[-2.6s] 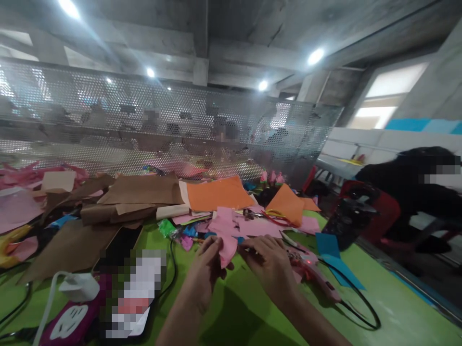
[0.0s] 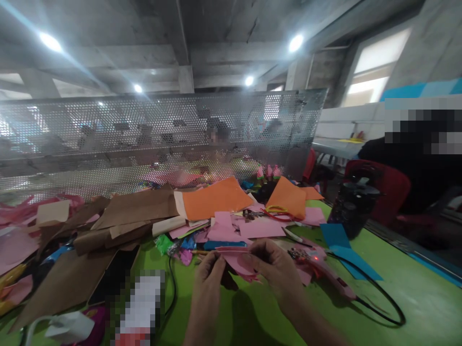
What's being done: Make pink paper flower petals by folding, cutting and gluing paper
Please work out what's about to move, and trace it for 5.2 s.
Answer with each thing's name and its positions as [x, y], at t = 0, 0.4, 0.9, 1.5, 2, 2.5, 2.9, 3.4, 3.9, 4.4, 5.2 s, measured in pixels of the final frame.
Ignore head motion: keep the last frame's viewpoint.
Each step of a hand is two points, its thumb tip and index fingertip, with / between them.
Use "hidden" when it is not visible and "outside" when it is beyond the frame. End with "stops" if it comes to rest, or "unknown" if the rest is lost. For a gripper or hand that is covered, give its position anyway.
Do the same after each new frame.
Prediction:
pink paper petal: [238, 261] [239, 261] [240, 260] [241, 261] [242, 262] [241, 262] [242, 263] [242, 262] [242, 269] [242, 270] [244, 272]
right hand: [243, 253]/[249, 255] [245, 252]/[251, 254] [246, 250]/[252, 253] [248, 251]/[256, 253] [249, 252]/[257, 255] [247, 251]/[250, 243] [246, 252]/[248, 251] [246, 252]/[248, 254] [243, 256]/[245, 259] stops

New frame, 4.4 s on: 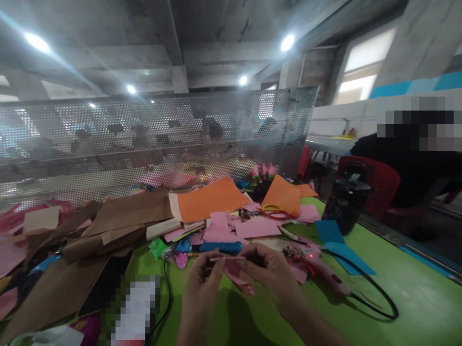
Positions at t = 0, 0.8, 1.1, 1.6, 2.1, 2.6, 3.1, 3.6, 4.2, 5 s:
right hand: [237, 259]/[239, 261] [239, 260]/[238, 261] [240, 259]/[241, 260] [240, 261]/[240, 259] [228, 260]/[230, 258] [232, 251]/[236, 254] [234, 254]/[237, 256] [233, 256]/[237, 259] [234, 256]/[236, 258] [237, 255]/[238, 259]

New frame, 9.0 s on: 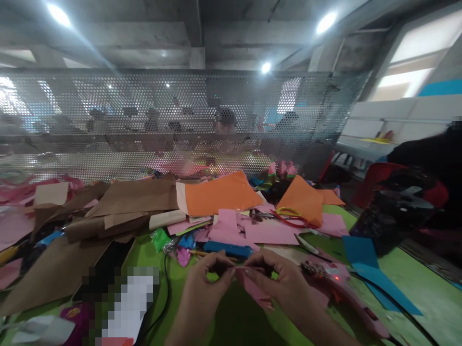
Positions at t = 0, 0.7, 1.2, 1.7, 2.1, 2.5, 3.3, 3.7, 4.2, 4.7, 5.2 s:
pink paper petal: [252, 284] [253, 282] [255, 284] [255, 290] [254, 291] [249, 287] [247, 292] [247, 292] [234, 270] [243, 262] [240, 258]
left hand: [230, 269]/[233, 269] [230, 267]/[233, 267] [235, 273]/[236, 271] [236, 273]/[237, 273] [236, 273]/[238, 276] [235, 272]/[235, 276] [235, 274]/[239, 276] [236, 274]/[239, 275] [227, 261]/[226, 261] [229, 256]/[231, 257] [223, 252]/[224, 248]
right hand: [246, 267]/[246, 270] [248, 267]/[247, 268] [247, 267]/[247, 270] [245, 271]/[245, 273] [246, 271]/[246, 274] [246, 271]/[245, 273] [245, 273]/[245, 276] [244, 272]/[244, 277] [245, 280]/[236, 260] [244, 265]/[251, 272] [247, 262]/[248, 264]

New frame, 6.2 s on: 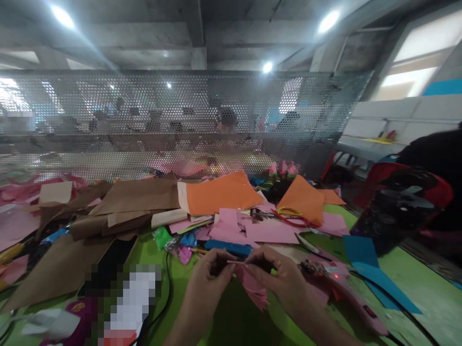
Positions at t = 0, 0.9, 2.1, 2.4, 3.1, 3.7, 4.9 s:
left hand: [236, 264]/[235, 261] [232, 262]/[234, 266] [233, 264]/[236, 264] [235, 267]/[237, 266] [236, 262]/[234, 263] [236, 265]/[234, 266] [239, 268]/[239, 270]

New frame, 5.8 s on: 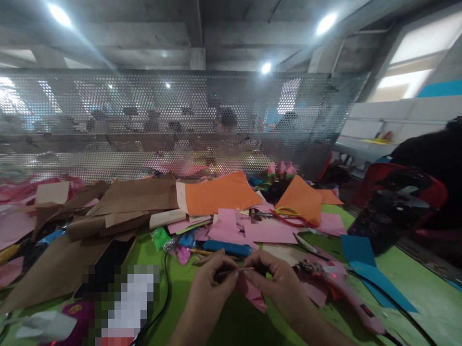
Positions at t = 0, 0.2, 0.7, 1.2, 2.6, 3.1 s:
pink paper petal: [250, 287] [250, 288] [250, 287] [252, 286] [254, 271] [253, 272]
left hand: [237, 271]/[239, 275] [237, 270]/[239, 273] [234, 270]/[237, 272] [234, 270]/[236, 272] [222, 254]/[227, 260] [224, 252]/[223, 266]
right hand: [245, 269]/[245, 271] [244, 268]/[244, 271] [244, 267]/[245, 270] [245, 268]/[245, 270] [251, 258]/[250, 261] [250, 259]/[250, 262]

